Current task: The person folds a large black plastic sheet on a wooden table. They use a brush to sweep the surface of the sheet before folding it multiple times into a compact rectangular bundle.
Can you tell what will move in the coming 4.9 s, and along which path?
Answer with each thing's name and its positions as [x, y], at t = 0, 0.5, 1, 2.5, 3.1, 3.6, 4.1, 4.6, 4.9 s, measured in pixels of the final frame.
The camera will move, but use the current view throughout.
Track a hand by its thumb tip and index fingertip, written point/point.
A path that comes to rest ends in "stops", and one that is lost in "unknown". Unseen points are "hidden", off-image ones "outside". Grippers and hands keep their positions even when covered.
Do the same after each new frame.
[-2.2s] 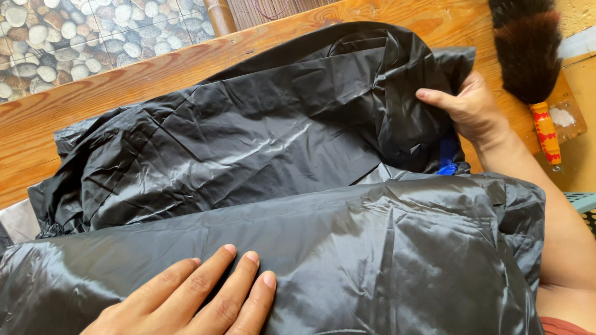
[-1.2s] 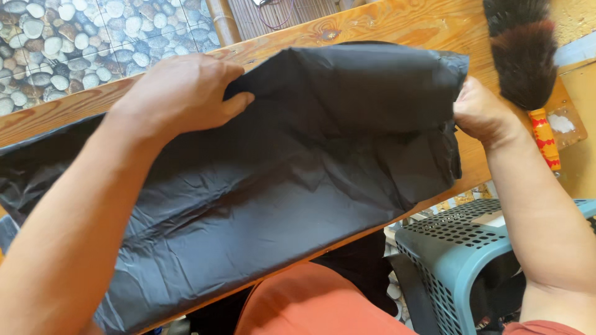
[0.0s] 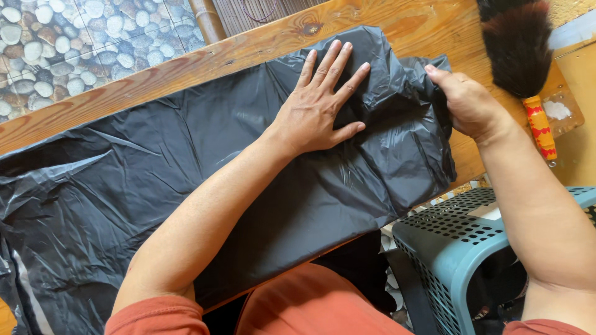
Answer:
black plastic sheet with silver stripe: [237, 177] [238, 178] [236, 177] [231, 177] [239, 172] [234, 181] [221, 192] [218, 194] [221, 199]
left hand: [367, 131]/[371, 71] [372, 144]/[384, 88] [374, 147]/[373, 79] [113, 242]/[58, 210] [169, 225]/[117, 178] [167, 226]/[115, 178] [167, 223]/[115, 176] [167, 224]/[115, 176] [172, 229]/[125, 171]
right hand: [430, 71]/[411, 80] [426, 78]/[441, 68] [372, 111]/[386, 72] [375, 98]/[393, 62] [380, 99]/[393, 64] [351, 113]/[351, 65] [258, 180]/[247, 131] [334, 210]/[320, 155] [357, 250]/[313, 215]

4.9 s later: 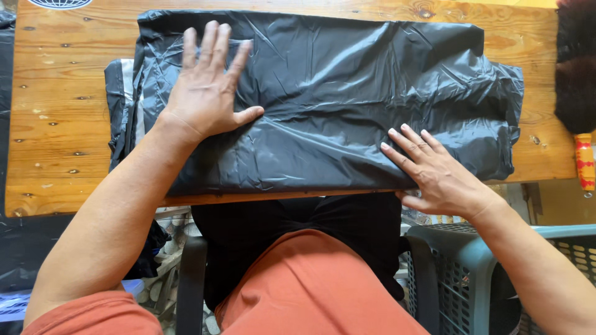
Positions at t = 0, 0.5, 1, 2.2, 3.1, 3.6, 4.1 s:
black plastic sheet with silver stripe: [315, 107] [317, 106] [318, 105] [317, 100] [332, 90] [345, 80] [343, 82]
left hand: [263, 117]/[255, 50] [286, 106]/[305, 106] [291, 104]/[295, 109] [55, 136]/[164, 124] [174, 120]/[145, 138] [181, 101]/[151, 118] [175, 99]/[153, 127]
right hand: [403, 202]/[383, 151] [409, 193]/[394, 153] [429, 174]/[408, 154] [460, 111]/[449, 116] [452, 102]/[457, 118] unknown

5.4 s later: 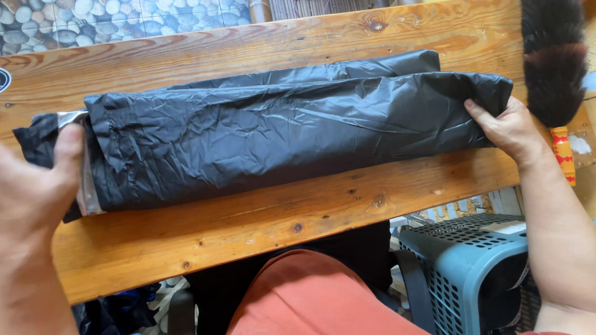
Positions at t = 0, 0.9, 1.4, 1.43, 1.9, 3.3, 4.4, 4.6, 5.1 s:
black plastic sheet with silver stripe: [275, 130] [280, 127] [274, 125] [274, 125] [278, 132] [281, 141] [268, 149] [270, 151] [265, 154]
right hand: [468, 109]/[469, 97] [478, 93]/[485, 107] [459, 88]/[467, 91] [458, 88]/[467, 92] [484, 87]/[493, 82] [472, 110]/[500, 119] [504, 98]/[501, 88] [459, 105]/[484, 56] [402, 127]/[412, 89]

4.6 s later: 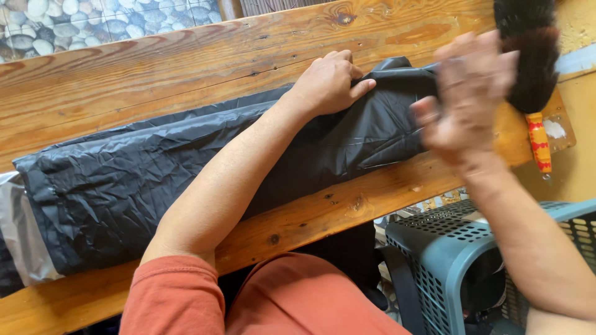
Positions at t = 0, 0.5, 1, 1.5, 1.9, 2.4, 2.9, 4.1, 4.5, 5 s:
black plastic sheet with silver stripe: [242, 160] [237, 164] [235, 166] [242, 163] [267, 149] [267, 147] [266, 132] [264, 146] [261, 146] [250, 154]
left hand: [377, 88]/[357, 93] [367, 92]/[360, 78] [361, 93]/[355, 85] [359, 89]/[354, 73] [214, 152]/[183, 112] [122, 183]/[90, 145] [134, 173]/[107, 118] [210, 169]/[182, 129] stops
right hand: [429, 103]/[451, 51] [375, 127]/[383, 86] [381, 116]/[381, 88] [359, 112]/[362, 78] [362, 110]/[365, 75] [365, 107]/[369, 73] [361, 107]/[366, 74] [402, 93]/[414, 65] [389, 77]/[403, 47] [246, 168]/[250, 123]

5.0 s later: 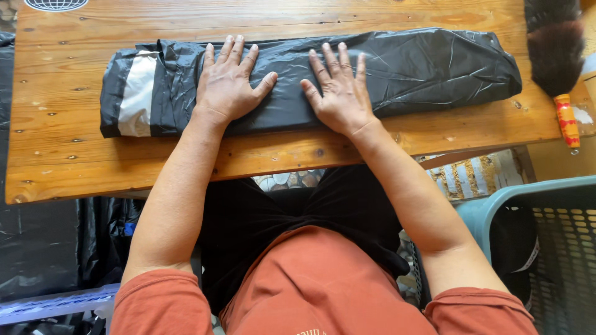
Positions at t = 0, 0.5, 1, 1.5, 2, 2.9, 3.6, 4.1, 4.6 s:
black plastic sheet with silver stripe: [307, 82] [309, 82] [314, 82] [310, 82] [321, 79] [343, 79] [342, 76] [351, 78] [350, 80]
left hand: [276, 81]/[257, 51] [276, 81]/[257, 51] [275, 80]/[256, 49] [275, 79]/[256, 50] [277, 79]/[257, 49] [221, 79]/[195, 49] [208, 81]/[197, 52] [157, 65]/[150, 45] [97, 160]/[94, 158]
right hand: [304, 88]/[312, 56] [331, 87]/[341, 57] [410, 70]/[428, 48] [436, 64]/[454, 47] [340, 68]/[356, 35] [283, 96]/[292, 64] [199, 84]/[199, 53] [197, 92]/[198, 60] [191, 91]/[196, 64]

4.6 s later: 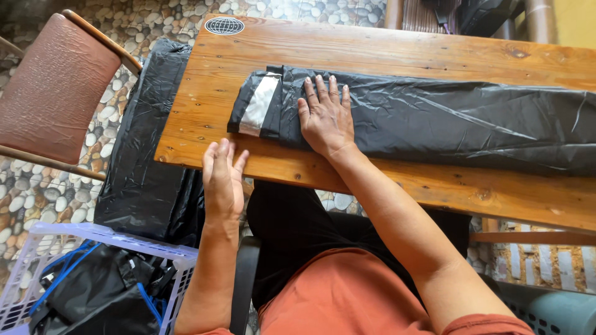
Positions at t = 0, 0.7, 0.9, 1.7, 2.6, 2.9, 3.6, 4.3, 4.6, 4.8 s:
black plastic sheet with silver stripe: [447, 124] [445, 121] [448, 121] [451, 121] [460, 121] [459, 124] [451, 120] [441, 118] [449, 119] [456, 121]
left hand: [223, 145]/[216, 144] [284, 131]/[272, 124] [294, 128]/[266, 116] [301, 129]/[282, 108] [312, 136]/[326, 113] [314, 136]/[328, 118] [317, 135]/[329, 120] [324, 141]/[342, 123] [327, 142]/[339, 121] [324, 149]/[337, 122]
right hand: [298, 108]/[307, 87] [303, 108]/[306, 85] [303, 108]/[307, 84] [304, 109]/[307, 85] [370, 71]/[354, 62] [356, 74]/[368, 58] [306, 69]/[322, 73] [321, 70]/[312, 60] [306, 91]/[318, 77] [316, 86]/[320, 75]

